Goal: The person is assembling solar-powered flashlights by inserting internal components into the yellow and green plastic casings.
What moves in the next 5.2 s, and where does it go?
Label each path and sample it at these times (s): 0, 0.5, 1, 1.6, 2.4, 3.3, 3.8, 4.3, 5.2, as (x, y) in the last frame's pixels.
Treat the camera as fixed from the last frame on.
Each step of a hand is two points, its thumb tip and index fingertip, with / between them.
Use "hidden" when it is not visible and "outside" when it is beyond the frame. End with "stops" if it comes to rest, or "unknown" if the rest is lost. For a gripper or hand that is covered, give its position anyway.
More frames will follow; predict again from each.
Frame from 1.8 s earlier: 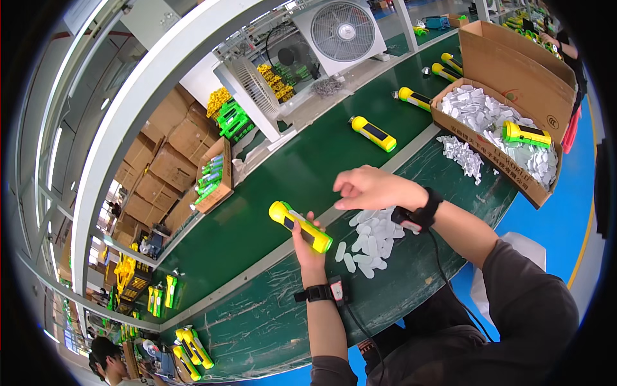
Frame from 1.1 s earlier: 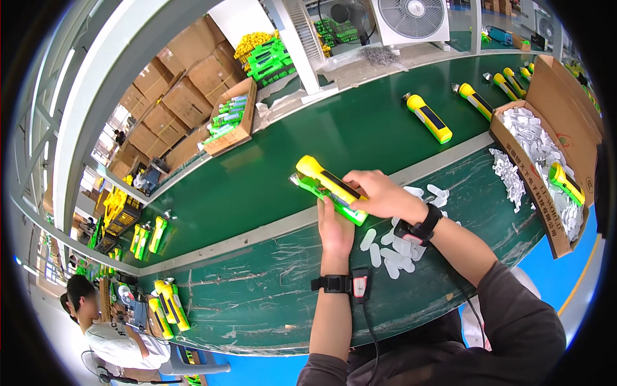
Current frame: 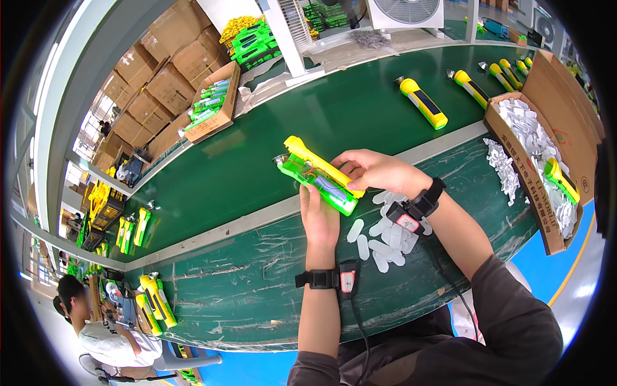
white oval plastic cover: hidden hidden hidden hidden hidden hidden hidden (385, 169) (315, 183)
left hand: (309, 184)/(314, 167) (307, 184)/(314, 167) (307, 185)/(313, 169) (306, 185)/(314, 168) (301, 187)/(315, 169) (316, 184)/(321, 167) (332, 182)/(324, 172) (335, 181)/(327, 171) (351, 184)/(321, 166)
right hand: (349, 189)/(332, 169) (349, 186)/(334, 167) (347, 192)/(332, 176) (345, 186)/(333, 173) (346, 186)/(331, 173) (347, 203)/(334, 176) (408, 166)/(403, 157) (394, 171)/(385, 162) (320, 182)/(321, 177)

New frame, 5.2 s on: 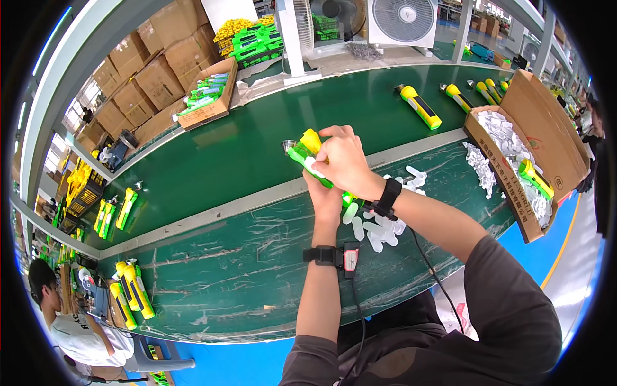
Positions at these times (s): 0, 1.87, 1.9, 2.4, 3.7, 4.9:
yellow and green solar flashlight: (320, 164) (328, 171) (328, 172) (326, 172) (323, 174) (335, 170)
white oval plastic cover: (313, 168) (314, 168) (314, 169) (310, 167) (313, 171) (332, 156)
left hand: (346, 171)/(317, 155) (330, 172)/(332, 163) (328, 172)/(331, 162) (316, 167)/(328, 162) (324, 167)/(325, 159) (340, 171)/(332, 158)
right hand: (318, 167)/(319, 163) (343, 188)/(339, 169) (344, 188)/(340, 169) (345, 190)/(341, 170) (340, 196)/(340, 177) (438, 138)/(436, 134)

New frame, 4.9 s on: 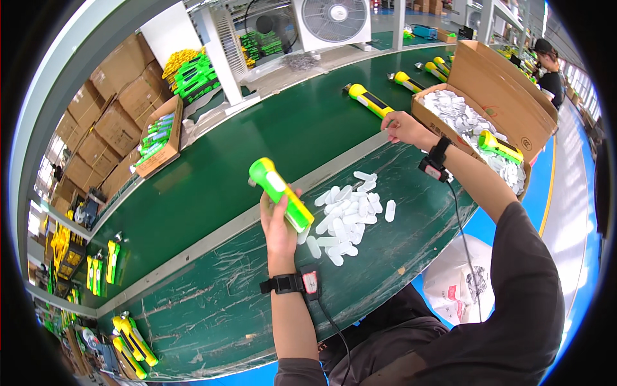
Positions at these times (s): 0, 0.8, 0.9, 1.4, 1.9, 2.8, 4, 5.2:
yellow and green solar flashlight: (281, 194) (274, 200) (275, 200) (274, 201) (277, 193) (346, 116) (359, 111) (359, 111)
left hand: (284, 196)/(278, 182) (297, 196)/(261, 179) (296, 196)/(260, 179) (295, 198)/(262, 181) (299, 199)/(266, 179) (255, 201)/(280, 181) (244, 174)/(243, 169) (127, 256)/(118, 253)
right hand: (386, 134)/(383, 130) (272, 181)/(275, 181) (271, 180)/(276, 179) (271, 186)/(274, 166) (276, 185)/(278, 163) (354, 123)/(350, 105) (314, 190)/(287, 167) (296, 202)/(308, 192)

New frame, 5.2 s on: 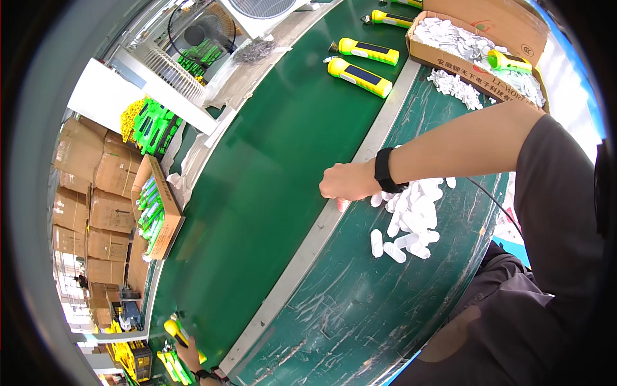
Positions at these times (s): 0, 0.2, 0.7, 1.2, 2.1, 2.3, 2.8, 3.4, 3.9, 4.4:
yellow and green solar flashlight: (360, 78) (360, 78) (360, 72) (351, 67) (357, 69) stops
yellow and green solar flashlight: (183, 340) (194, 319) (318, 232) (326, 232) (325, 234) (323, 235) (327, 237) (325, 250) (328, 254) (328, 268)
left hand: (192, 339)/(181, 340) (199, 313)/(195, 311) (283, 229)/(293, 214) (301, 228)/(303, 212) (312, 229)/(303, 208) (310, 231)/(303, 211) (314, 226)/(306, 210) (302, 241)/(306, 218) (312, 229)/(307, 221) (316, 226)/(311, 220)
right hand: (341, 210)/(348, 192) (337, 213)/(340, 198) (372, 79)/(370, 68) (363, 77)/(362, 68) (339, 207)/(323, 192) (339, 207)/(325, 196) (343, 213)/(324, 207) (344, 237)/(338, 226) (347, 210)/(345, 198) (398, 138)/(386, 136)

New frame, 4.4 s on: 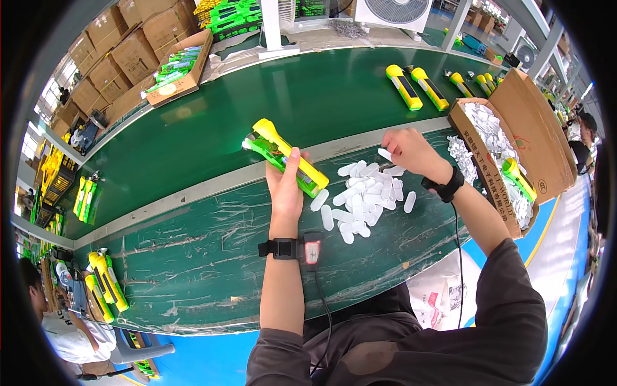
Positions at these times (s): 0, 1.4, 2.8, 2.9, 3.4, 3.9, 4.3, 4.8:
yellow and green solar flashlight: (287, 158) (284, 156) (291, 157) (291, 159) (291, 164) (292, 161) (296, 158) (301, 157)
white oval plastic cover: (386, 154) (276, 158) (275, 152) (278, 156) (270, 154) (280, 147) (290, 144) (303, 141)
left hand: (293, 150)/(292, 148) (298, 153)/(285, 144) (274, 151)/(297, 143) (282, 151)/(297, 141) (276, 152)/(292, 143) (283, 153)/(292, 149) (294, 155)/(294, 139) (304, 158)/(288, 133)
right hand: (396, 153)/(388, 144) (301, 154)/(299, 135) (309, 182)/(310, 162) (306, 185)/(310, 166) (417, 148)/(421, 136) (442, 152)/(448, 142) (449, 145)/(445, 140) (363, 141)/(356, 135)

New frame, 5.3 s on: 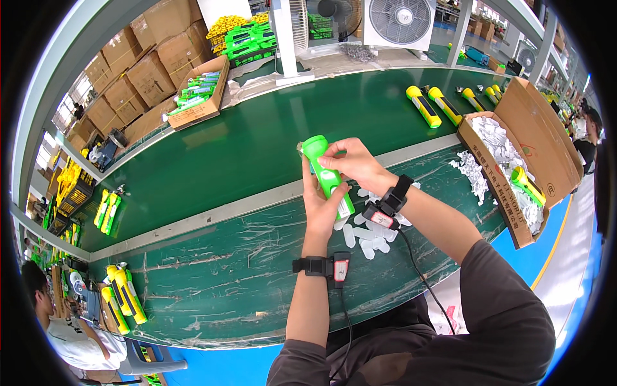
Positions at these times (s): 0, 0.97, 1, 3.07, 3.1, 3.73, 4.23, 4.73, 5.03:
yellow and green solar flashlight: (327, 177) (325, 177) (325, 177) (414, 109) stops
yellow and green solar flashlight: (110, 212) (110, 212) (110, 212) (110, 212) (110, 212) (110, 212) (110, 212) (110, 212) (122, 203)
left hand: (345, 184)/(307, 156) (345, 184)/(311, 157) (345, 184)/(311, 158) (289, 177)/(308, 172) (292, 176)/(311, 172) (313, 184)/(314, 180) (127, 205)/(116, 200) (120, 229)/(107, 215) (125, 220)/(116, 214)
right hand: (319, 160)/(325, 162) (317, 159)/(319, 142) (317, 159)/(319, 141) (413, 124)/(416, 115) (415, 125)/(419, 115) (421, 175)/(404, 142) (433, 185)/(418, 146) unknown

